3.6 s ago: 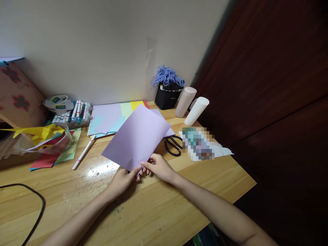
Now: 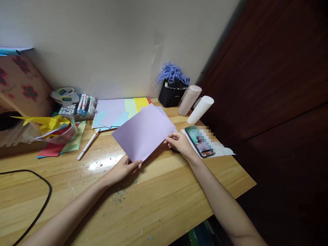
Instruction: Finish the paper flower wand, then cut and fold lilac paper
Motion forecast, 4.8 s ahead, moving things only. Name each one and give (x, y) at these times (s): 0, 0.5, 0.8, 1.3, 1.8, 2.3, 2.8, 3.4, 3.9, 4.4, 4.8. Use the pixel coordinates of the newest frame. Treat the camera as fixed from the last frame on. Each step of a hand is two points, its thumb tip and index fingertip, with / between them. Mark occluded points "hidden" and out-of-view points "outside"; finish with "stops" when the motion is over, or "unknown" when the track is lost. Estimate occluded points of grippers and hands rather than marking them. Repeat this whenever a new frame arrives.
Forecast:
lilac paper sheet: (143, 133) (145, 134) (146, 128) (146, 130) (151, 133) (146, 130) (145, 140) (143, 156) (144, 161) (126, 177) (127, 176)
left hand: (142, 161)/(139, 168) (139, 161)/(135, 167) (133, 152)/(129, 158) (138, 153)/(135, 156) (138, 155)/(136, 155) (136, 154)/(132, 158) unknown
right hand: (165, 138)/(167, 141) (172, 132)/(171, 131) (169, 138)/(168, 135) (172, 130)/(172, 130) (147, 154)/(146, 157) (177, 129)/(176, 131) (164, 147)/(162, 144) (160, 148)/(164, 151) (145, 161)/(143, 153) (157, 156)/(155, 156) (154, 144)/(157, 149)

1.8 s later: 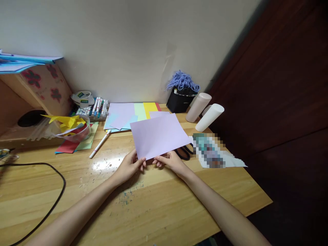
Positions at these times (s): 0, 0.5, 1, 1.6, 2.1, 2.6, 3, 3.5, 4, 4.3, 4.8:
lilac paper sheet: (159, 137) (155, 134) (154, 144) (152, 159) (154, 164) (133, 179) (134, 178) (135, 180) (135, 180) (137, 176) (141, 172)
right hand: (155, 157)/(153, 161) (186, 135)/(184, 137) (172, 152)/(170, 149) (169, 153)/(172, 156) (155, 164)/(152, 156) (165, 160)/(163, 160) (162, 148)/(165, 154) (162, 157)/(170, 164) (165, 158)/(170, 166) (165, 154)/(168, 160) (164, 148)/(168, 156)

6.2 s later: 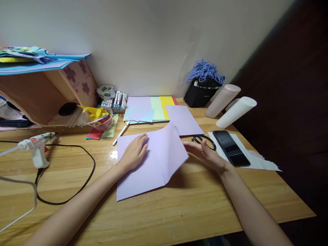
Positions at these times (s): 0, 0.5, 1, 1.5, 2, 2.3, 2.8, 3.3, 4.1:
lilac paper sheet: (153, 159) (137, 163) (139, 167) (139, 167) (138, 167) (138, 168) (138, 168) (141, 172) (145, 180)
left hand: (147, 145)/(149, 137) (129, 128)/(130, 128) (136, 138)/(135, 133) stops
right hand: (199, 139)/(176, 146) (185, 149)/(183, 140) (220, 145)/(236, 139) (238, 146)/(241, 147) (239, 152)/(242, 151) (239, 149)/(242, 151) (243, 146)/(244, 149) (215, 134)/(211, 137) (161, 161)/(160, 156)

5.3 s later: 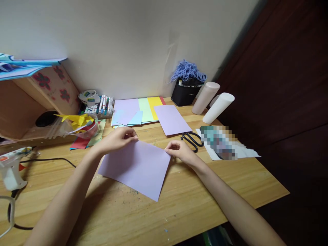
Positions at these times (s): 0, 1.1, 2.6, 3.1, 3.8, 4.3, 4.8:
lilac paper sheet: (136, 167) (156, 161) (156, 158) (163, 144) (149, 149) (150, 163) (150, 164)
left hand: (136, 138)/(134, 141) (146, 142)/(146, 147) (147, 142)/(149, 140) (159, 150)/(157, 133) (118, 135)/(115, 130) (139, 141)/(142, 132) (145, 142)/(146, 139)
right hand: (166, 151)/(168, 153) (170, 149)/(166, 151) (174, 144)/(170, 147) (173, 141)/(171, 136) (184, 132)/(183, 129) (171, 136)/(171, 136) (172, 134)/(172, 130)

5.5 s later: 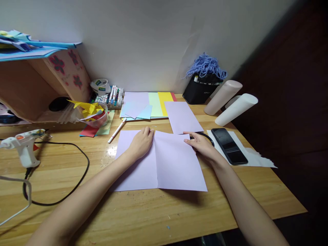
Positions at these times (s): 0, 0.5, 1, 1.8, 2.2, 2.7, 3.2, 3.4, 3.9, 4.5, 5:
lilac paper sheet: (156, 161) (157, 157) (157, 158) (162, 152) (162, 154) (163, 155) (164, 155) (164, 155) (144, 157) (135, 160) (135, 160)
lilac paper half sheet: hidden hidden hidden hidden hidden hidden hidden hidden (191, 159) (196, 146) (148, 155)
left hand: (152, 137)/(154, 132) (156, 143)/(155, 129) (153, 141)/(154, 129) (158, 148)/(157, 133) unknown
right hand: (184, 140)/(182, 133) (184, 136)/(186, 128) (188, 141)/(189, 131) (190, 140)/(194, 135) (195, 147)/(195, 141) (195, 155)/(198, 151) (196, 157)/(199, 152) (197, 159)/(200, 153) (203, 164)/(206, 161) (209, 152)/(206, 144) (160, 151)/(160, 147)

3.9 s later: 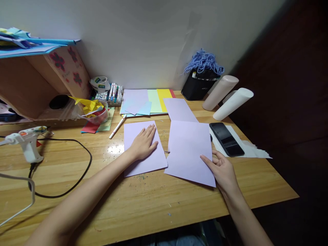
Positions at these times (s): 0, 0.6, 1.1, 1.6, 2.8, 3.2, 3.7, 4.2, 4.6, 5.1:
lilac paper sheet: (145, 150) (136, 153) stops
lilac paper half sheet: (190, 152) (194, 138) (149, 149) (147, 151) (145, 151) (145, 151) (145, 151) (146, 147) (148, 148) (187, 118)
left hand: (158, 142)/(156, 128) (156, 138)/(156, 128) (132, 141)/(128, 132) (131, 147)/(130, 139) (127, 147)/(138, 137) (126, 149)/(137, 138) (127, 148)/(134, 134) (127, 140)/(124, 132) (128, 139)/(124, 131) (135, 122)/(132, 112)
right hand: (202, 156)/(205, 153) (207, 143)/(205, 137) (160, 145)/(160, 141) (163, 151)/(151, 146) (162, 153)/(149, 151) (161, 154)/(150, 151) (162, 150)/(153, 147) (162, 140)/(163, 135) (163, 139)/(164, 135) (198, 121)/(198, 118)

